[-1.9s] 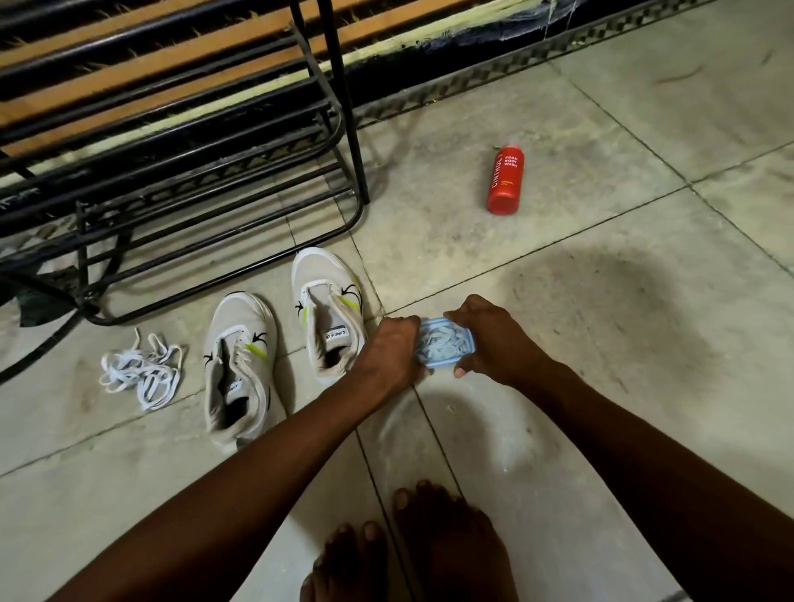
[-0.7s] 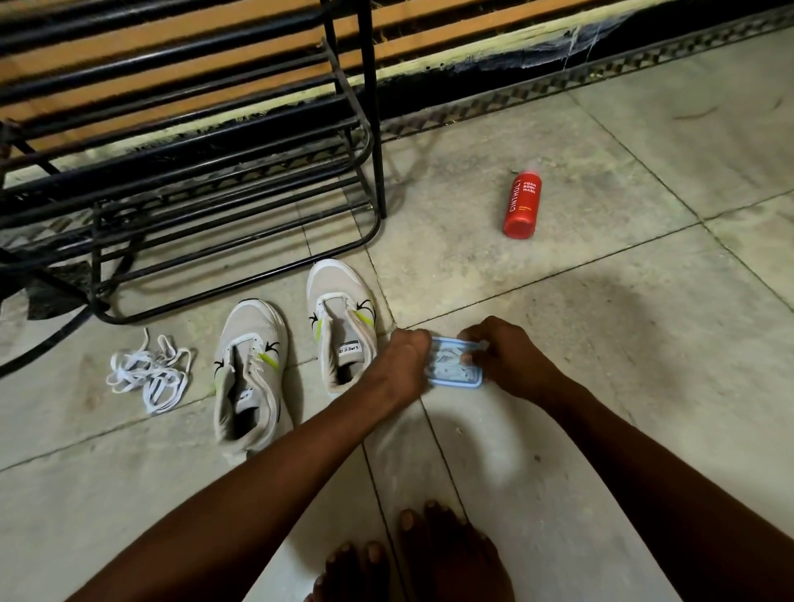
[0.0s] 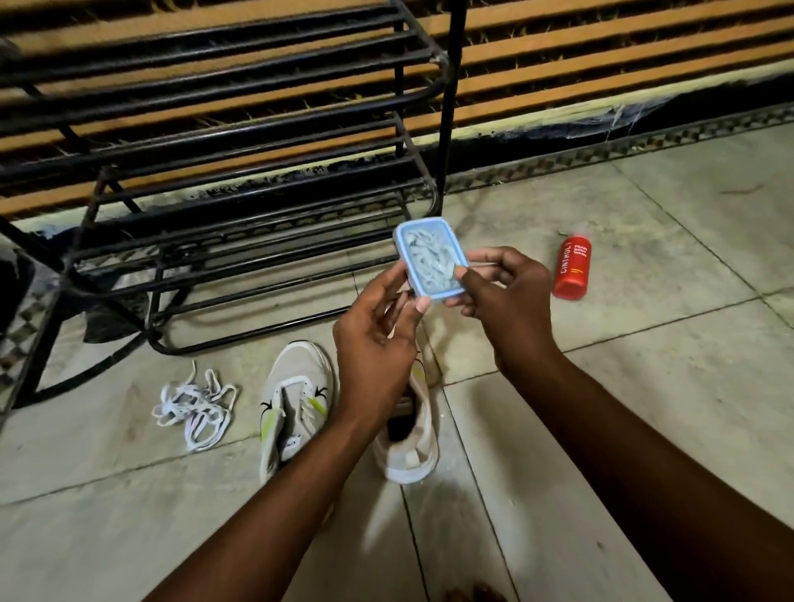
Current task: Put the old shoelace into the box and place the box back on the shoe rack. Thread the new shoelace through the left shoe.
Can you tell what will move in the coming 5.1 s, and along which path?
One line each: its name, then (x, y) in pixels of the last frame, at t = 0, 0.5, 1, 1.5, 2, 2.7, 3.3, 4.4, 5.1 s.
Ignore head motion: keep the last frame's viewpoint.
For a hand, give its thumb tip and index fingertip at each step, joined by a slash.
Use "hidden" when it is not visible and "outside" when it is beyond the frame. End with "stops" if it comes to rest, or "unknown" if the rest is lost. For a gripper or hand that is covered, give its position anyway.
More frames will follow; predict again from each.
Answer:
small plastic box with blue lid: (432, 258) (373, 172) stops
white shoelace: (182, 403) (182, 403) (182, 403) (182, 403) (182, 403) (182, 403) (190, 400) (176, 362) (189, 417)
left hand: (419, 302)/(402, 266) (372, 235)/(361, 177) (366, 213)/(348, 155) (350, 207)/(338, 184) (259, 312)/(256, 298) (221, 462)/(212, 437) (212, 428)/(199, 411) (88, 439)/(91, 448) (150, 524)/(146, 544)
right hand: (462, 267)/(467, 260) (393, 181)/(399, 169) (391, 178)/(389, 169) (389, 212)/(387, 183) (316, 277)/(308, 268) (256, 401)/(251, 399) (262, 406)/(254, 406) (195, 309)/(190, 321) (145, 375)/(157, 374)

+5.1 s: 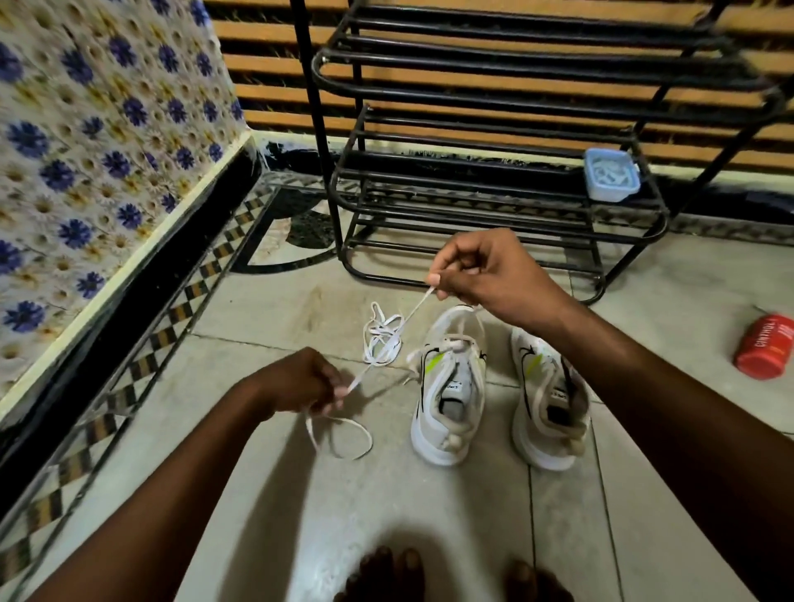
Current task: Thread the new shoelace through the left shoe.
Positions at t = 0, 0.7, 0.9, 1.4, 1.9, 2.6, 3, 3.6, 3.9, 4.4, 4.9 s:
white shoelace: (399, 326) (415, 370) (412, 367) (432, 353) (434, 353) (461, 325) (451, 333) (457, 341) (462, 341) (467, 344) (470, 344)
left hand: (339, 396)/(340, 408) (369, 414)/(371, 398) (425, 357)/(432, 358) (430, 372)/(436, 348) (425, 362)/(429, 375) (459, 334)/(459, 335) (448, 324)/(450, 336) (447, 341)/(457, 343) (459, 343)/(461, 343) (459, 347)/(468, 351) (458, 340)/(468, 344)
right hand: (427, 277)/(432, 280) (445, 331)/(452, 331) (430, 335)/(435, 336) (451, 334)/(448, 342) (465, 328)/(462, 328) (482, 322)/(478, 311) (491, 356)/(496, 340) (482, 368)/(478, 347) stops

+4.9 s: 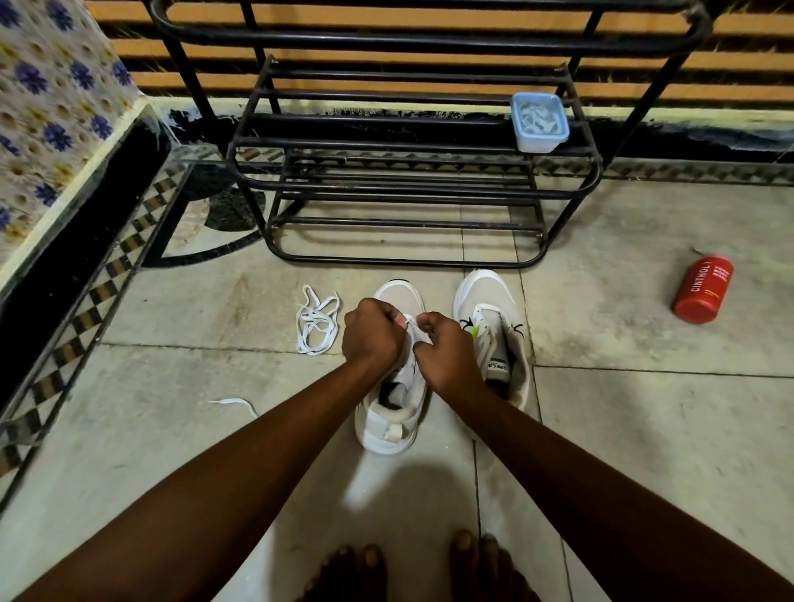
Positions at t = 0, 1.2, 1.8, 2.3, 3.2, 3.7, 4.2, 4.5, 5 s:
white shoelace: (407, 323) (411, 327) (407, 323) (397, 326) (411, 324) (440, 280) (433, 301) (433, 301) (446, 296)
left hand: (393, 320)/(405, 323) (393, 335)/(406, 326) (400, 327)/(390, 308) (399, 329)/(388, 315) (400, 332)/(390, 320) stops
right hand: (422, 347)/(419, 321) (422, 350)/(428, 313) (409, 343)/(416, 337) (423, 323)/(413, 323) (449, 309)/(434, 296) (489, 225)/(483, 223) (481, 282)/(472, 275) (462, 262)/(474, 260) (498, 250)/(505, 256)

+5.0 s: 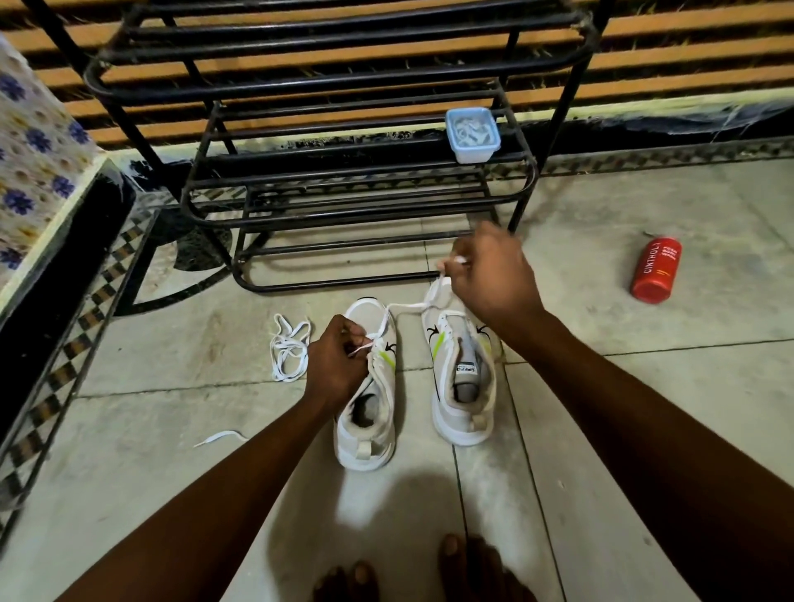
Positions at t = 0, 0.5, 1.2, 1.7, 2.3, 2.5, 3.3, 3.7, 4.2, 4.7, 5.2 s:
white shoelace: (403, 308) (378, 330) (325, 297) (335, 311) (366, 331) (360, 335) (353, 338) (352, 338) (350, 340) (352, 339) (360, 335)
left hand: (372, 351)/(360, 338) (368, 343)/(358, 331) (256, 342)/(262, 342) (306, 315)/(303, 311) (367, 385)/(348, 368) (357, 366)/(347, 364) (333, 360)/(350, 349) (333, 365)/(352, 350) (342, 361)/(353, 352) (336, 338)/(344, 348) (324, 342)/(331, 332)
right hand: (445, 259)/(453, 263) (412, 334)/(400, 320) (380, 272)/(381, 274) (359, 305)/(351, 263) (369, 311)/(361, 320) (368, 335)/(360, 340) (361, 341)/(359, 341) (367, 340)/(367, 344) (368, 338)/(357, 342) (366, 346)/(360, 333) (373, 388)/(373, 357)

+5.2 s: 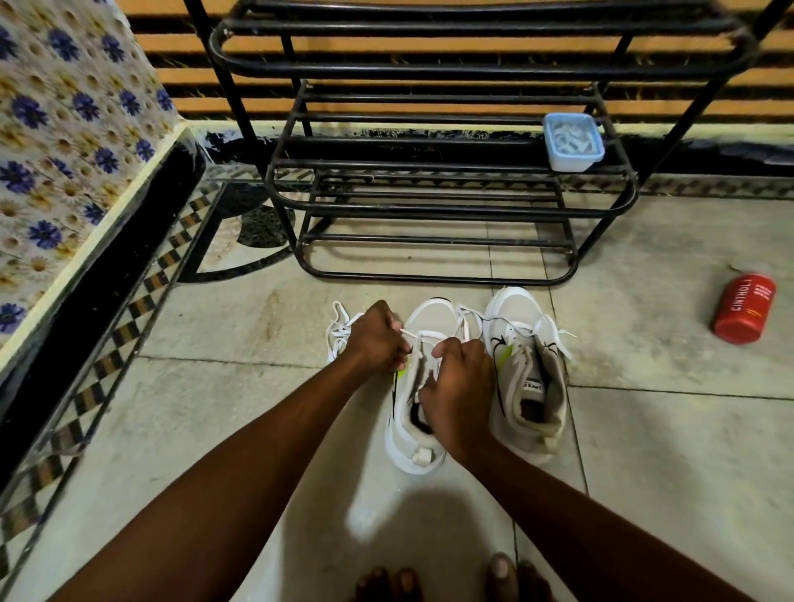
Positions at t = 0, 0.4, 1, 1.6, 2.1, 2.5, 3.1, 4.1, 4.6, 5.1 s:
white shoelace: (424, 335) (427, 334) (420, 332) (415, 312) (415, 305) (416, 302) (501, 244) (570, 144) (563, 144) (563, 128)
left hand: (386, 337)/(396, 328) (383, 304)/(393, 298) (400, 336)/(407, 315) (407, 256)/(410, 281) (423, 256)/(408, 275) (429, 223)/(424, 236) (420, 119)/(430, 118) outside outside outside
right hand: (435, 392)/(437, 360) (430, 379)/(432, 361) (419, 372)/(434, 356) (421, 370)/(431, 357) (461, 329)/(446, 310) (455, 315)/(451, 309) (555, 105)/(526, 106) outside outside unknown

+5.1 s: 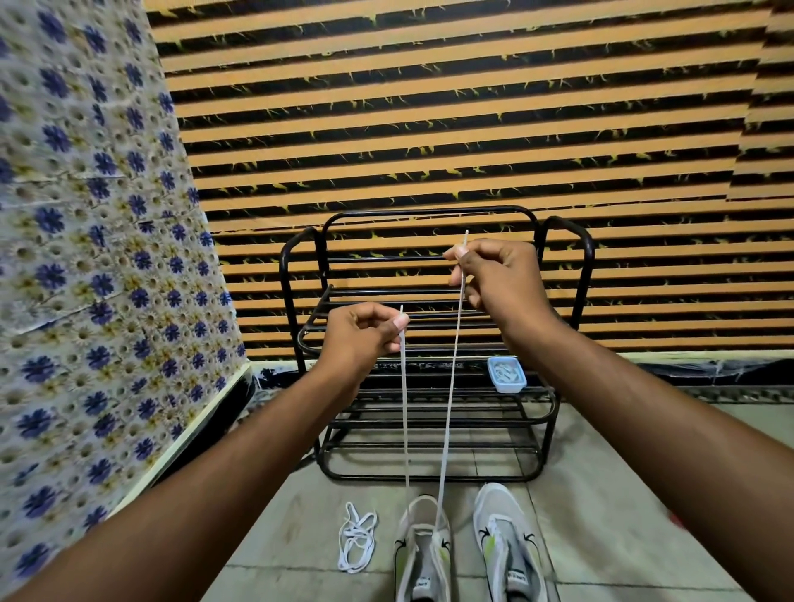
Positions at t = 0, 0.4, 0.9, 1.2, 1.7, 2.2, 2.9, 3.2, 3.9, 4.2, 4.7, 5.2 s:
white shoelace: (450, 395) (451, 397) (460, 402) (469, 466) (460, 553) (427, 535) (435, 535) (431, 535) (414, 529) (406, 521) (404, 512) (423, 523)
left hand: (401, 319)/(403, 323) (400, 319)/(402, 325) (393, 323)/(397, 329) (397, 366)/(402, 375) (402, 494)/(416, 498) (403, 536)/(416, 533) (406, 529)/(410, 518) (395, 514)/(404, 514) (390, 509)/(394, 509) (381, 504)/(385, 501) (380, 484)/(381, 489) (393, 478)/(401, 471)
right hand: (466, 246)/(449, 256) (461, 245)/(446, 262) (453, 267)/(442, 286) (455, 336)/(444, 354) (460, 489)/(443, 474) (423, 553)/(423, 549) (425, 559)/(420, 560) (421, 556)/(421, 563) (422, 564)/(419, 563) (423, 563)/(418, 559) (424, 564)/(422, 566) (456, 506)/(436, 459)

